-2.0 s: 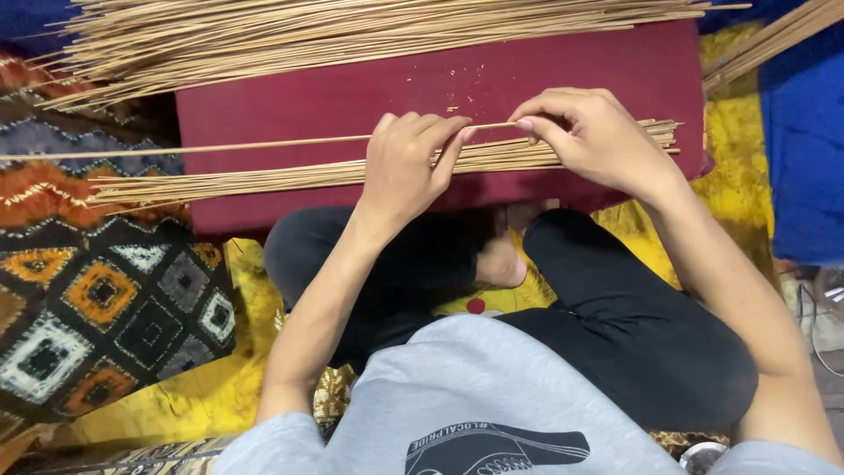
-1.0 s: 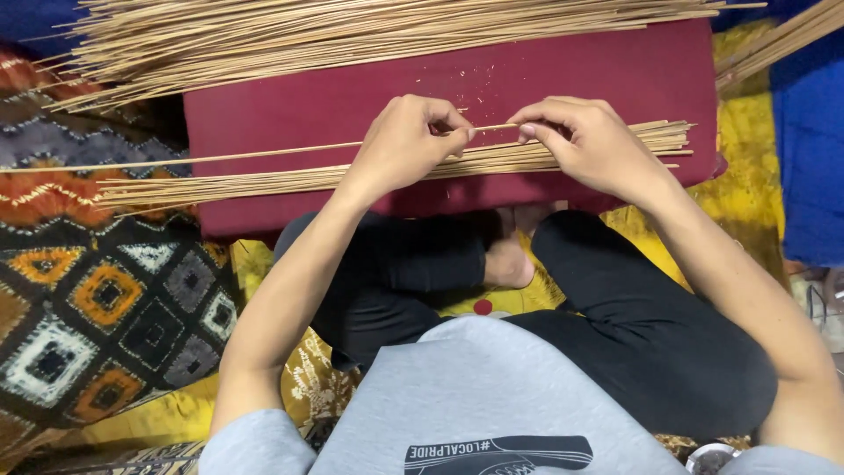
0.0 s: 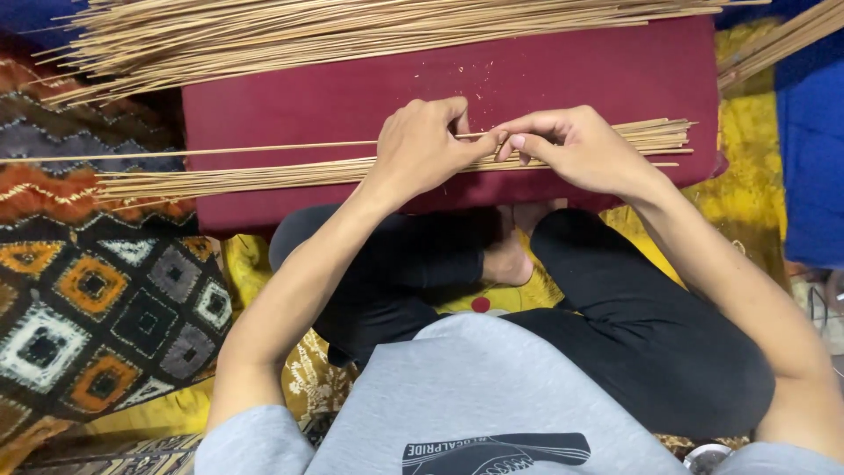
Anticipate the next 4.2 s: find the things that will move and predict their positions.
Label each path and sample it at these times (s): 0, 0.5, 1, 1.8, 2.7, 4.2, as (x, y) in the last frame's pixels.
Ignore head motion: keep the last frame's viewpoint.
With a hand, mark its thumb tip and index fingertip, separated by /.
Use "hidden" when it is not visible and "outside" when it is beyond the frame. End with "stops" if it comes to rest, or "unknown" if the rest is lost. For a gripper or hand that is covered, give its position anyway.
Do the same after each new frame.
thin bamboo stick: (222, 150) (228, 142) (227, 133) (222, 140) (255, 128) (467, 132)
left hand: (496, 138)/(457, 148) (465, 128)/(469, 130) (457, 127)/(455, 125) (479, 147)/(451, 151) (464, 134)/(465, 142) (434, 138)/(446, 149)
right hand: (519, 141)/(494, 134) (538, 119)/(530, 128) (535, 129)/(531, 122) (523, 143)/(506, 142) (527, 135)/(511, 136) (532, 140)/(521, 140)

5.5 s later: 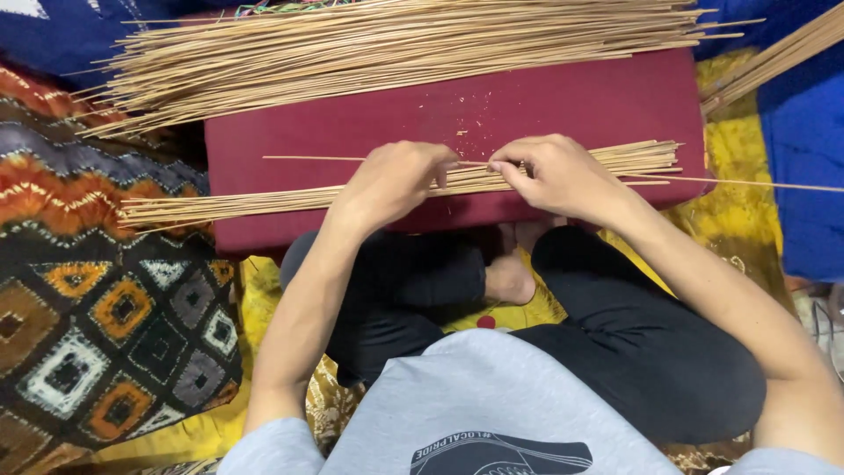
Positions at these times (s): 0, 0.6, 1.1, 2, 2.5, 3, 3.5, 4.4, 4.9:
thin bamboo stick: (587, 173) (629, 195) (673, 219) (677, 199) (611, 182) (492, 151) (444, 141) (366, 146) (362, 141)
left hand: (428, 171)/(447, 176) (438, 188)/(452, 199) (421, 167)/(428, 179) (339, 115)/(327, 67) (336, 119)/(372, 114) (432, 138)/(451, 140) (413, 135)/(433, 134) (414, 138)/(434, 133) (411, 138)/(424, 133)
right hand: (504, 168)/(495, 173) (494, 188)/(486, 194) (495, 178)/(484, 187) (485, 153)/(477, 155) (486, 147)/(474, 142) (480, 152)/(466, 155) (494, 148)/(485, 146) (504, 146)/(493, 134) (502, 147)/(486, 134)

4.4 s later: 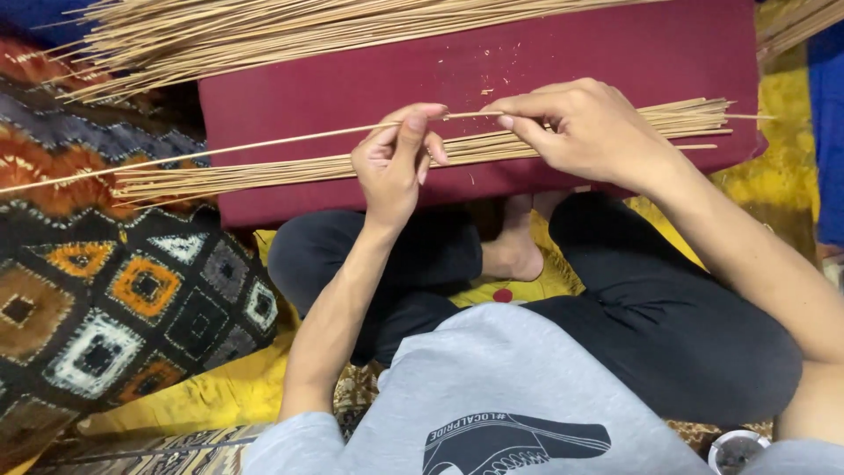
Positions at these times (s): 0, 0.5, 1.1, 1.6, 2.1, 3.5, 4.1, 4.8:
thin bamboo stick: (363, 128) (357, 123) (373, 130) (382, 129) (354, 139) (274, 131) (273, 188) (305, 154)
left hand: (415, 117)/(437, 111) (412, 118)/(425, 111) (438, 119)/(453, 113) (432, 115)/(448, 106) (444, 123)/(470, 114) (407, 117)/(425, 101) (448, 145)/(463, 137) (471, 146)/(480, 133)
right hand: (516, 124)/(503, 110) (513, 126)/(495, 111) (508, 118)/(493, 102) (520, 105)/(507, 91) (500, 123)/(498, 130) (531, 121)/(509, 124) (503, 139)/(487, 141) (520, 152)/(505, 152)

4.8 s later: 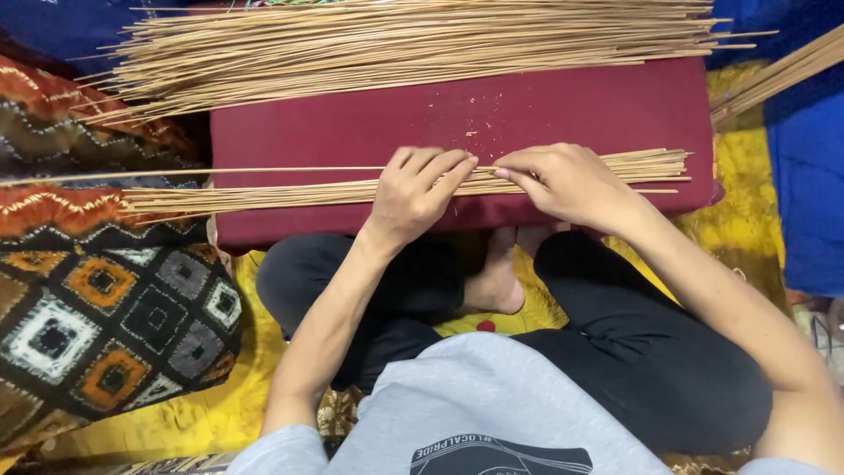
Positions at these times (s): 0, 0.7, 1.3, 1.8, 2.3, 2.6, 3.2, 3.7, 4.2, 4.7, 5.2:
thin bamboo stick: hidden hidden hidden hidden hidden hidden hidden (399, 105) (396, 95) (362, 137) (352, 148)
left hand: (469, 168)/(478, 157) (437, 151)/(451, 143) (468, 156)/(491, 150) (439, 156)/(453, 157) (438, 177)/(438, 159) (432, 119)/(419, 108) (420, 102)/(420, 81) (404, 105)/(413, 84) (442, 102)/(426, 89) (464, 142)/(472, 138) (445, 141)/(461, 146)
right hand: (513, 176)/(499, 176) (537, 146)/(524, 139) (536, 153)/(533, 149) (554, 154)/(554, 148) (530, 162)/(531, 149) (517, 133)/(517, 130) (512, 91)/(503, 72) (503, 90)/(500, 82) (495, 90)/(490, 80) (506, 132)/(494, 130) (544, 130)/(543, 129)

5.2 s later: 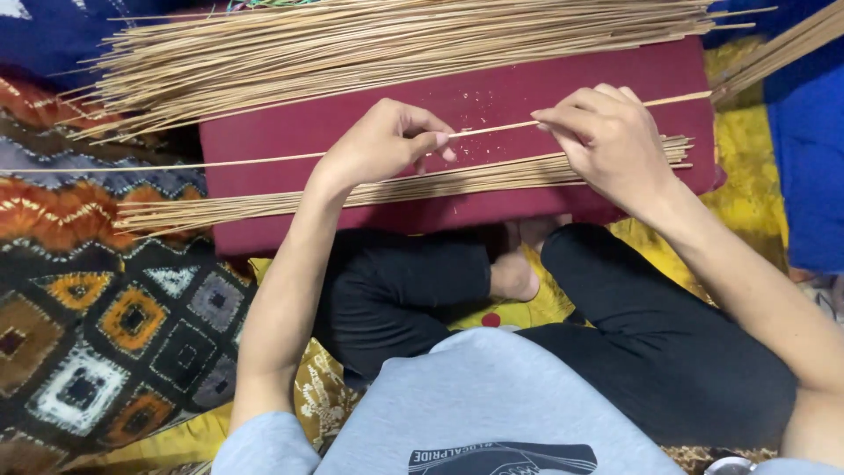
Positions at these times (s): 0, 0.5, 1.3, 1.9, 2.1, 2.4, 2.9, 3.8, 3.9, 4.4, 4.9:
thin bamboo stick: (343, 152) (326, 153) (334, 166) (351, 163) (333, 163) (345, 158) (350, 155) (343, 151) (342, 151) (342, 149) (313, 152)
left hand: (438, 141)/(455, 146) (444, 155)/(457, 160) (469, 160)/(481, 170) (459, 149)/(470, 158) (459, 153)/(466, 163) (459, 153)/(464, 162) (457, 147)/(458, 156) (451, 149)/(447, 156) (459, 149)/(441, 160) (445, 140)/(456, 129) (453, 144)/(448, 143)
right hand: (542, 125)/(541, 124) (542, 155)/(525, 154) (513, 163)/(490, 157) (520, 150)/(496, 138) (512, 154)/(492, 149) (511, 149)/(489, 142) (526, 142)/(518, 128) (520, 145)/(513, 130) (517, 148)/(512, 134) (532, 131)/(522, 117) (529, 138)/(521, 124)

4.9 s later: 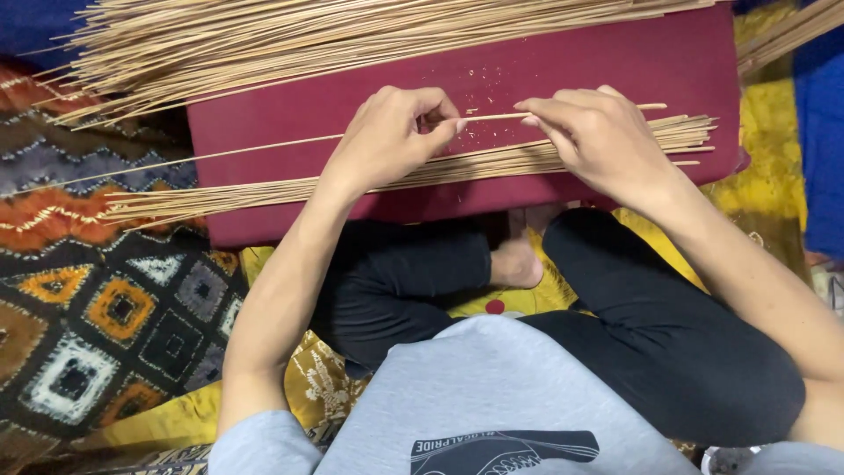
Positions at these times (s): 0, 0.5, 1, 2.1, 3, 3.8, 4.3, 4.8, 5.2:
thin bamboo stick: (310, 140) (283, 144) (267, 131) (262, 159) (255, 164) (240, 162) (233, 155) (226, 149) (226, 151)
left hand: (455, 129)/(450, 129) (453, 133)/(454, 131) (457, 132)/(448, 134) (458, 126)/(459, 124) (455, 132)/(472, 134) (465, 139)/(443, 150) (461, 136)/(439, 145) (462, 134)/(434, 142) (457, 138)/(441, 139)
right hand: (535, 123)/(526, 108) (546, 124)/(541, 111) (542, 124)/(538, 113) (561, 104)/(557, 96) (535, 125)/(529, 115) (523, 131)/(514, 122) (518, 133)/(508, 120) stops

